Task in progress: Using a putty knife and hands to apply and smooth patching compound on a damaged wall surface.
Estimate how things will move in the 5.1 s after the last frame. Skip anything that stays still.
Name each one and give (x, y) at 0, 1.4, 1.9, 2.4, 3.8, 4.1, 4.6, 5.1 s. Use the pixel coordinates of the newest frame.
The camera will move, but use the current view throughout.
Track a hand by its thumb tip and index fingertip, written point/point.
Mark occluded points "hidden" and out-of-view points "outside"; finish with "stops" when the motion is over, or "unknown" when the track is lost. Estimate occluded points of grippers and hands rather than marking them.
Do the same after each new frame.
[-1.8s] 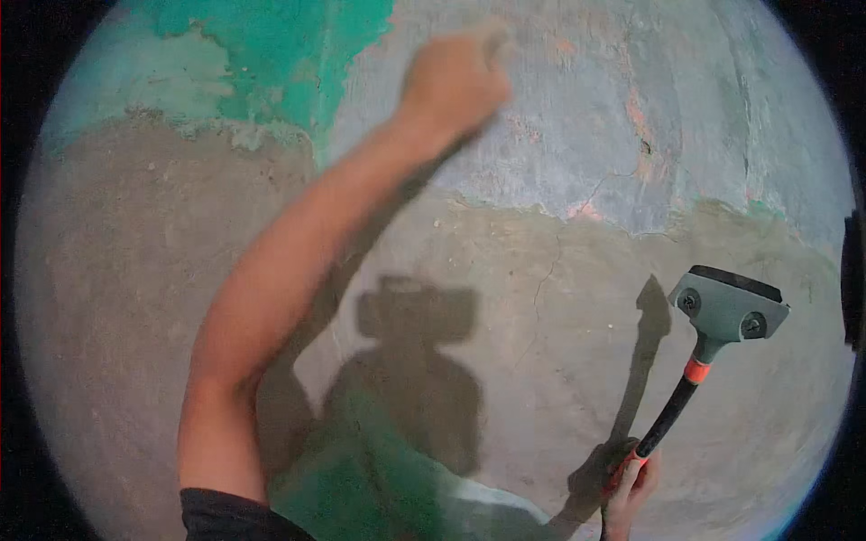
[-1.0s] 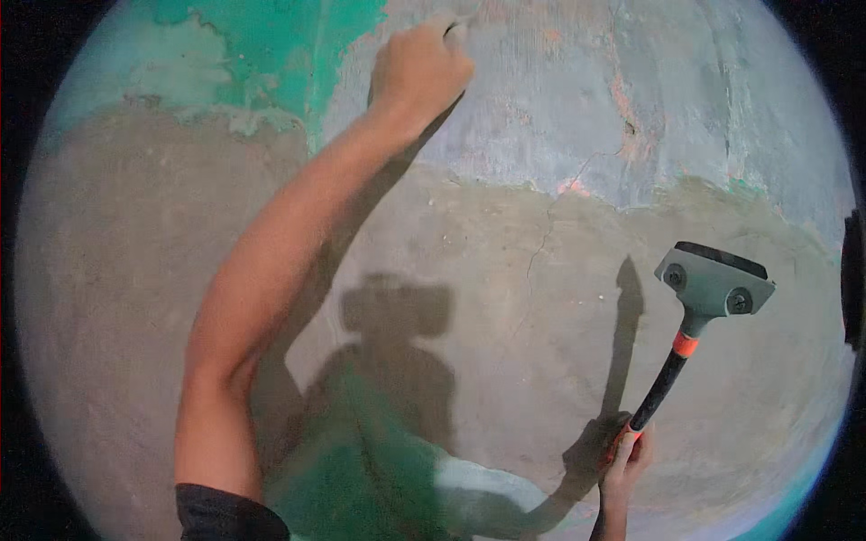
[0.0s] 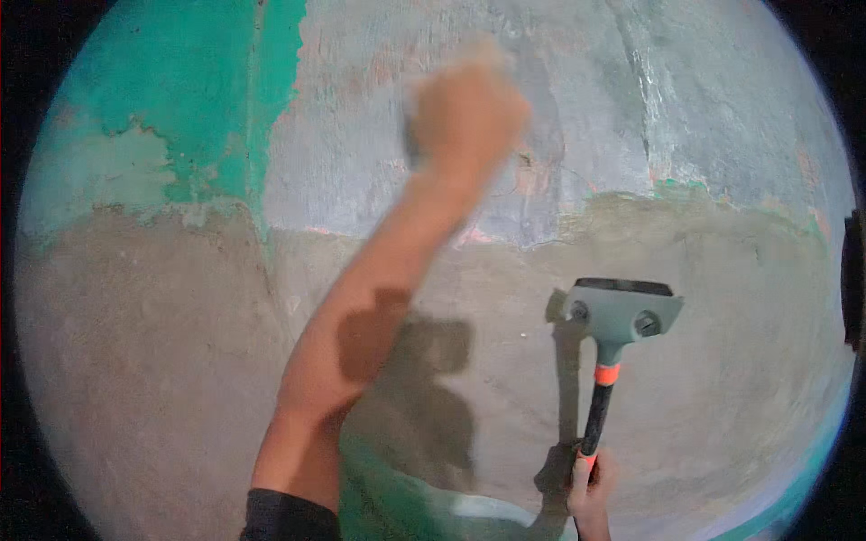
long-handled gray scraper with black and orange grip: (606, 373) (693, 355) (700, 350) (694, 353) (702, 349) (645, 358) (679, 370) (734, 362)
small folded piece of gray sandpaper: (492, 54) (647, 70) (653, 94) (652, 78) (633, 107) outside outside (635, 38)
left hand: (505, 73)/(485, 68) (624, 76)/(619, 55) (639, 114)/(643, 93) (635, 84)/(633, 66) (608, 95)/(587, 85) outside outside (633, 65)/(628, 41)
right hand: (576, 460)/(578, 459) (678, 435)/(674, 437) (676, 437)/(672, 437) (682, 435)/(675, 437) (676, 437)/(672, 444) (661, 444)/(662, 436) (691, 454)/(682, 450) (732, 435)/(715, 435)

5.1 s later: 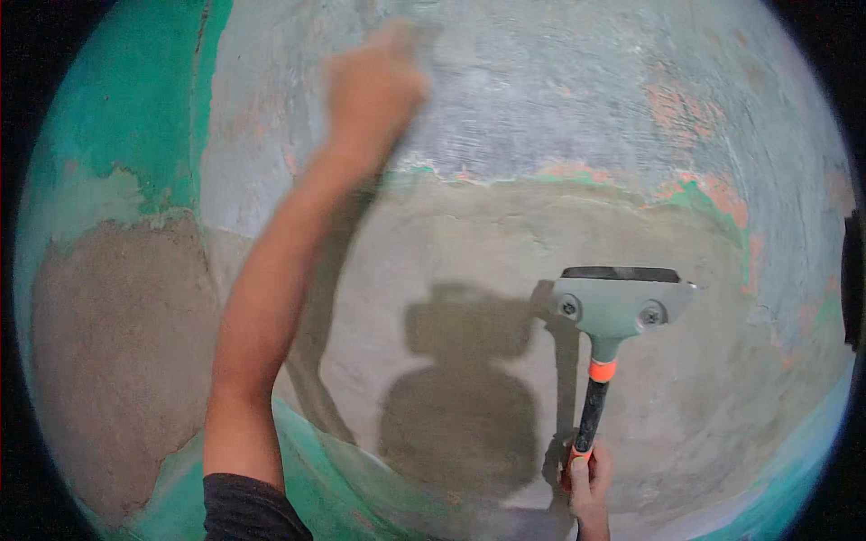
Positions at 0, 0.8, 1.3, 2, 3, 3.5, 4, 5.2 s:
long-handled gray scraper with black and orange grip: (601, 371) (626, 382) (635, 361) (664, 368) (626, 371) (707, 367) (747, 363) (788, 360)
small folded piece of gray sandpaper: (415, 37) (559, 35) (464, 1) (582, 86) (327, 45) outside outside (661, 47)
left hand: (408, 65)/(416, 41) (545, 63)/(549, 36) (462, 20)/(455, 9) (550, 102)/(562, 81) (339, 39)/(331, 47) outside outside (641, 32)/(636, 13)
right hand: (578, 456)/(569, 448) (586, 454)/(585, 447) (600, 449)/(585, 450) (611, 448)/(601, 450) (599, 452)/(593, 448) (696, 442)/(686, 430) (732, 433)/(719, 430) (756, 429)/(739, 423)

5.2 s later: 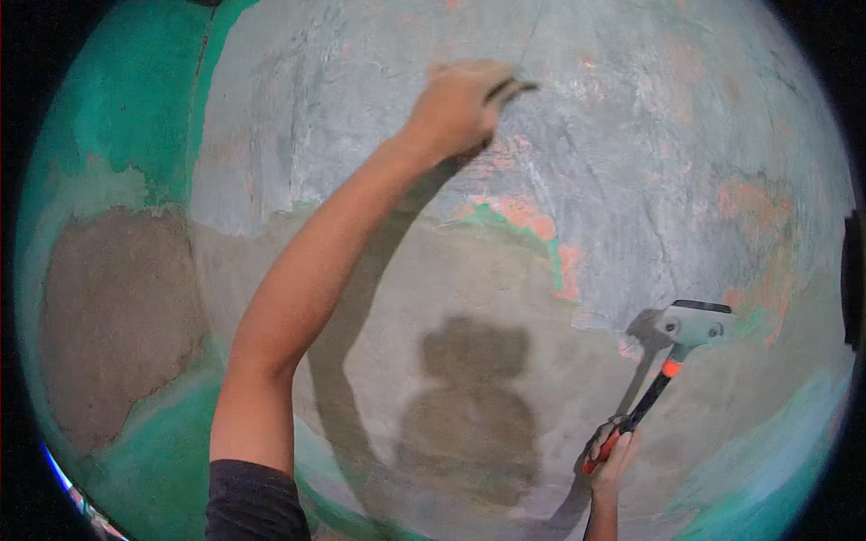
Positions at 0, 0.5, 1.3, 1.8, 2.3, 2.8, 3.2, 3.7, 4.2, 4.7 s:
long-handled gray scraper with black and orange grip: (671, 368) (686, 374) (652, 371) (666, 368) (639, 369) (617, 375) (612, 375) (631, 378) (648, 392) (660, 416)
small folded piece of gray sandpaper: (510, 88) (563, 196) (517, 187) (535, 226) (502, 141) (507, 71) (602, 124) (570, 95) (541, 124) (647, 160)
left hand: (487, 79)/(491, 60) (523, 192)/(554, 175) (493, 202)/(508, 188) (508, 227)/(534, 218) (496, 184)/(509, 165) (516, 84)/(513, 72) (590, 140)/(595, 131) (574, 127)/(581, 115) (533, 142)/(535, 134) (640, 203)/(648, 192)
right hand: (630, 431)/(616, 424) (631, 434)/(620, 426) (618, 432)/(606, 435) (626, 430)/(612, 424) (614, 430)/(598, 431) (603, 434)/(590, 437) (601, 435)/(591, 434) (608, 434)/(593, 437) (623, 443)/(615, 438) (645, 452)/(635, 449)

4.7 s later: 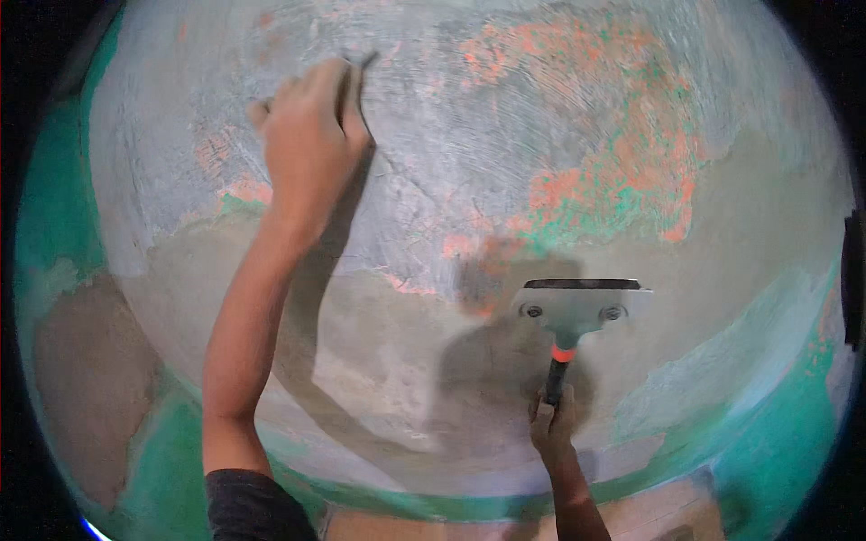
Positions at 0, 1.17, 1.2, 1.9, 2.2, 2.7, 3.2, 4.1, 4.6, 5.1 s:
long-handled gray scraper with black and orange grip: (562, 354) (563, 354) (569, 352) (577, 343) (570, 340) (571, 342) (579, 346) (573, 343) (540, 289) (518, 204)
small folded piece of gray sandpaper: (359, 64) (365, 19) (404, 41) (524, 215) (245, 32) (314, 92) (411, 169) (323, 127) (328, 181) (333, 191)
left hand: (372, 116)/(377, 98) (372, 55)/(380, 41) (395, 70)/(405, 52) (475, 231)/(499, 224) (257, 43)/(261, 37) (304, 123)/(309, 104) (395, 203)/(404, 185) (326, 167)/(323, 144) (337, 215)/(334, 203) (329, 216)/(324, 207)
right hand: (540, 403)/(539, 395) (551, 399)/(551, 400) (554, 397)/(553, 400) (560, 392)/(559, 399) (558, 391)/(557, 397) (559, 393)/(555, 398) (564, 395)/(560, 395) (563, 395)/(561, 401) (546, 370)/(546, 377) (551, 330)/(555, 333)

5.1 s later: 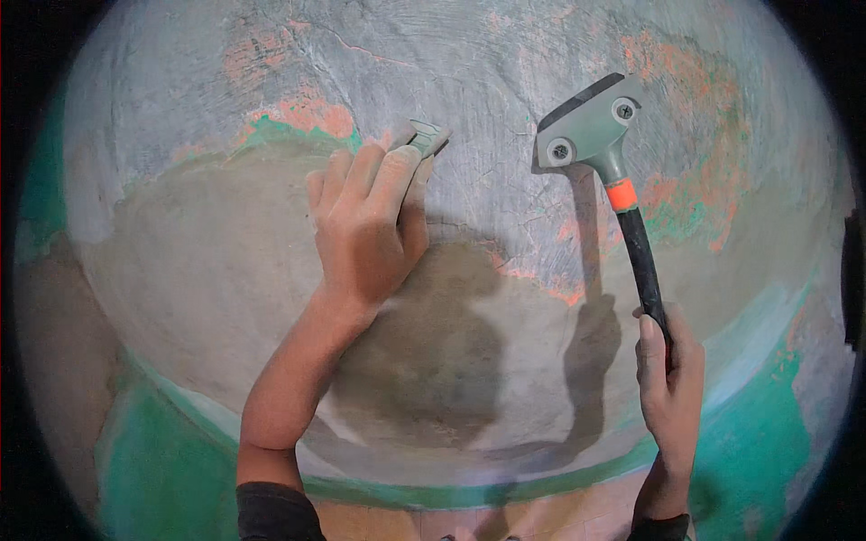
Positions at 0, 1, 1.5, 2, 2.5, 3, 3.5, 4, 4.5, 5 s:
long-handled gray scraper with black and orange grip: (621, 196) (630, 190) (626, 181) (622, 290) (658, 275) (657, 287) (651, 289) (640, 283) (630, 280) (644, 276)
small folded piece of gray sandpaper: (425, 138) (429, 141) (432, 142) (499, 113) (553, 195) (465, 125) (404, 39) outside (550, 5) (620, 152)
left hand: (411, 169)/(409, 156) (414, 175)/(414, 161) (417, 177)/(414, 164) (477, 153)/(486, 132) (514, 215)/(528, 197) (448, 168)/(459, 144) (416, 83)/(413, 84) (407, 13)/(405, 13) (538, 27)/(538, 20) (599, 173)/(605, 162)
right hand: (649, 319)/(641, 321) (661, 327)/(663, 332) (655, 327)/(658, 339) (608, 374)/(599, 386) (636, 334)/(624, 333) (639, 338)/(628, 332) (638, 344)/(629, 340) (634, 337)/(625, 342) (626, 338)/(622, 343) (639, 332)/(632, 337)

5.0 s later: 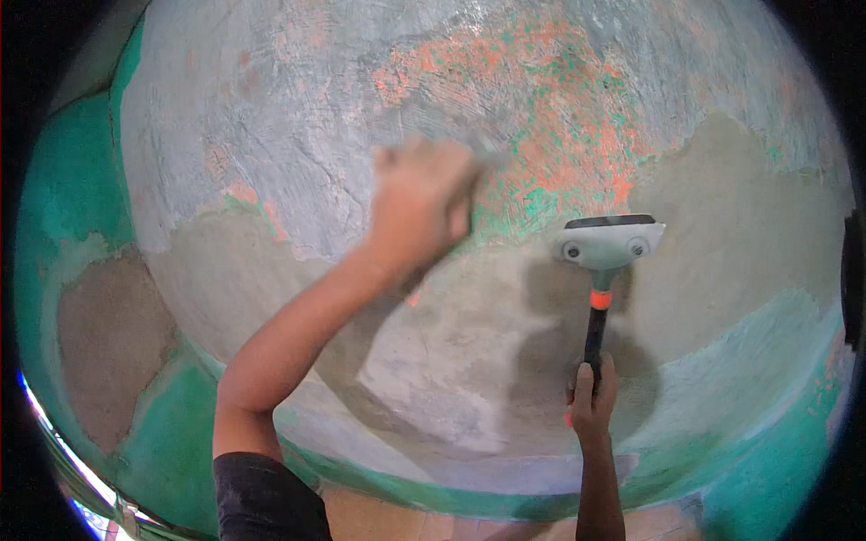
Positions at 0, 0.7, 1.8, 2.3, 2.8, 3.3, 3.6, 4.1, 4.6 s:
long-handled gray scraper with black and orange grip: (599, 300) (603, 313) (592, 315) (586, 315) (588, 312) (588, 314) (575, 315) (574, 313) (583, 317)
small folded piece of gray sandpaper: (487, 162) (434, 186) (376, 41) (430, 28) (512, 104) (398, 40) (528, 110) (498, 35) (472, 13)
left hand: (462, 190)/(464, 178) (422, 214)/(421, 205) (379, 56)/(378, 52) (428, 42)/(423, 43) (482, 106)/(479, 103) (396, 59)/(393, 58) (510, 135)/(509, 125) (485, 62)/(479, 51) (466, 37)/(463, 31)

